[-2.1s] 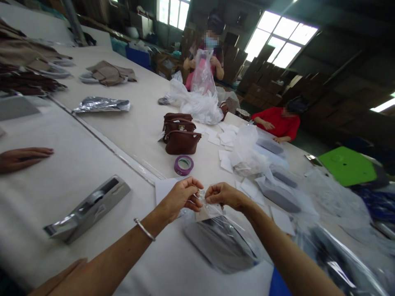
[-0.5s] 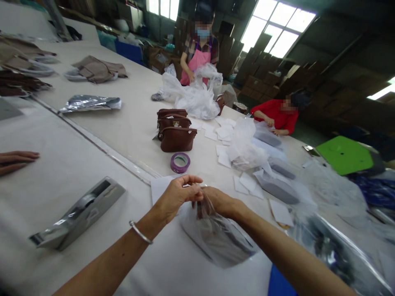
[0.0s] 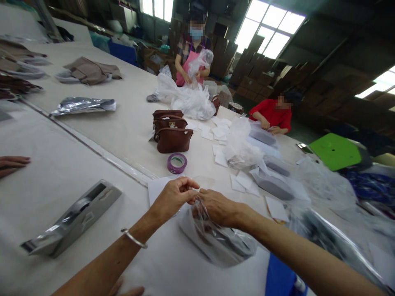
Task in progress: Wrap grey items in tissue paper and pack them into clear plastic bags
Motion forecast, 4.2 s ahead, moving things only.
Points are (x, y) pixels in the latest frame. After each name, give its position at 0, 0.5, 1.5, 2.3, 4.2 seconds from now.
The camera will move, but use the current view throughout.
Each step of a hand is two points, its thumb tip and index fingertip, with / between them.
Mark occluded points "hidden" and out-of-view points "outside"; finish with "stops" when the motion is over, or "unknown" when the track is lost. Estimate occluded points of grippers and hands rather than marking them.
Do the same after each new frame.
wrapped grey item in clear plastic bag: (217, 234) (218, 238) (231, 253) (222, 248) (237, 244)
left hand: (200, 192)/(198, 189) (195, 189)/(192, 194) (189, 213)/(187, 215) (185, 233)/(189, 197) (218, 207)/(212, 199)
right hand: (198, 218)/(197, 217) (195, 223)/(194, 216) (286, 278)/(289, 284) (259, 277)/(271, 236) (298, 247)/(274, 235)

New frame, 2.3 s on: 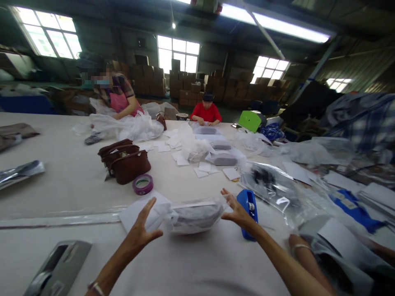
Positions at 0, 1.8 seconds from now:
wrapped grey item in clear plastic bag: (193, 217) (200, 207)
left hand: (163, 226)/(156, 200) (179, 192)/(177, 191)
right hand: (219, 216)/(220, 189) (229, 184)/(222, 188)

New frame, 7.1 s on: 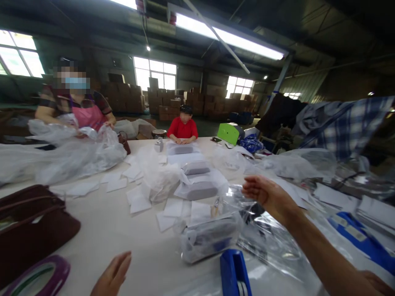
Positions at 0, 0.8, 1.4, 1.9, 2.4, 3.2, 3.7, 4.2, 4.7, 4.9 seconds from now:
tissue-wrapped handbag: (200, 188) (202, 186) (200, 169) hidden hidden hidden hidden hidden hidden hidden
left hand: (129, 253)/(134, 253) (193, 184)/(190, 187) (174, 183)/(170, 177) unknown
right hand: (258, 175)/(245, 181) (210, 182)/(213, 184) (226, 172)/(224, 169) unknown

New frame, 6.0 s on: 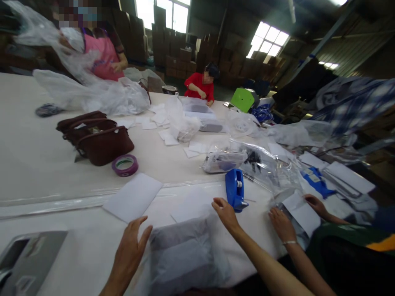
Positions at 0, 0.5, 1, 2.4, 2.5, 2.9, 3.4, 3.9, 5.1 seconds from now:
tissue-wrapped handbag: (183, 257) (187, 254) (187, 258) (194, 260) (194, 261) (190, 264) (191, 260) (185, 237) (185, 248)
white cardboard sheet with brown back: (191, 207) (192, 206) (176, 192) (179, 213) (178, 213) (174, 216) (174, 210) (174, 216) (174, 216)
white cardboard sheet: (133, 198) (133, 198) (133, 198) (133, 198) (133, 198) (133, 198) (133, 198) (139, 200) (149, 194)
left hand: (151, 227)/(148, 219) (169, 224)/(169, 230) (167, 242)/(168, 231) (167, 223)/(167, 223) (167, 225)/(167, 223) (160, 229)/(161, 226) (162, 227)/(162, 224) (121, 201)/(117, 195) (138, 210)/(145, 205)
right hand: (214, 203)/(213, 200) (205, 200)/(209, 198) (199, 175)/(195, 179) (199, 196)/(196, 198) (192, 200)/(189, 202) (190, 209)/(189, 214) (170, 234)/(161, 217) (168, 242)/(159, 223) (145, 192)/(149, 199)

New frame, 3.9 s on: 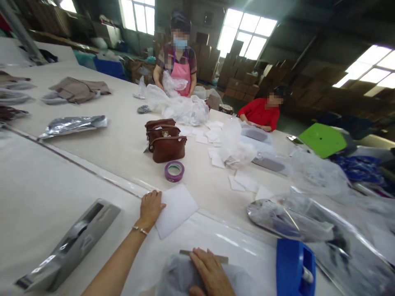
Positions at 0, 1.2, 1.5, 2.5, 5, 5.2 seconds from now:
tissue-wrapped handbag: (197, 278) (199, 294) stops
white cardboard sheet: (175, 210) (187, 212) (184, 213) outside hidden hidden
white cardboard sheet: hidden (189, 216) (187, 216) (180, 210) stops
left hand: (161, 203)/(161, 195) (175, 225)/(181, 223) (175, 223)/(177, 219) (190, 255)/(188, 257) unknown
right hand: (189, 287)/(189, 255) (185, 209)/(184, 216) (186, 210)/(185, 217) (240, 287)/outside unknown

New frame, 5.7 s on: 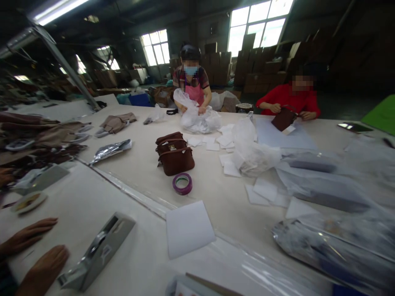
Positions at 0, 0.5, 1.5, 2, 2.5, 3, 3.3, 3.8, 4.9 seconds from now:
white cardboard sheet: (190, 289) (190, 289) (190, 289) (190, 289) (190, 289) (190, 289) (190, 289) outside outside
clear plastic bag: hidden outside (185, 263) (193, 274) outside outside outside (231, 287) (217, 232)

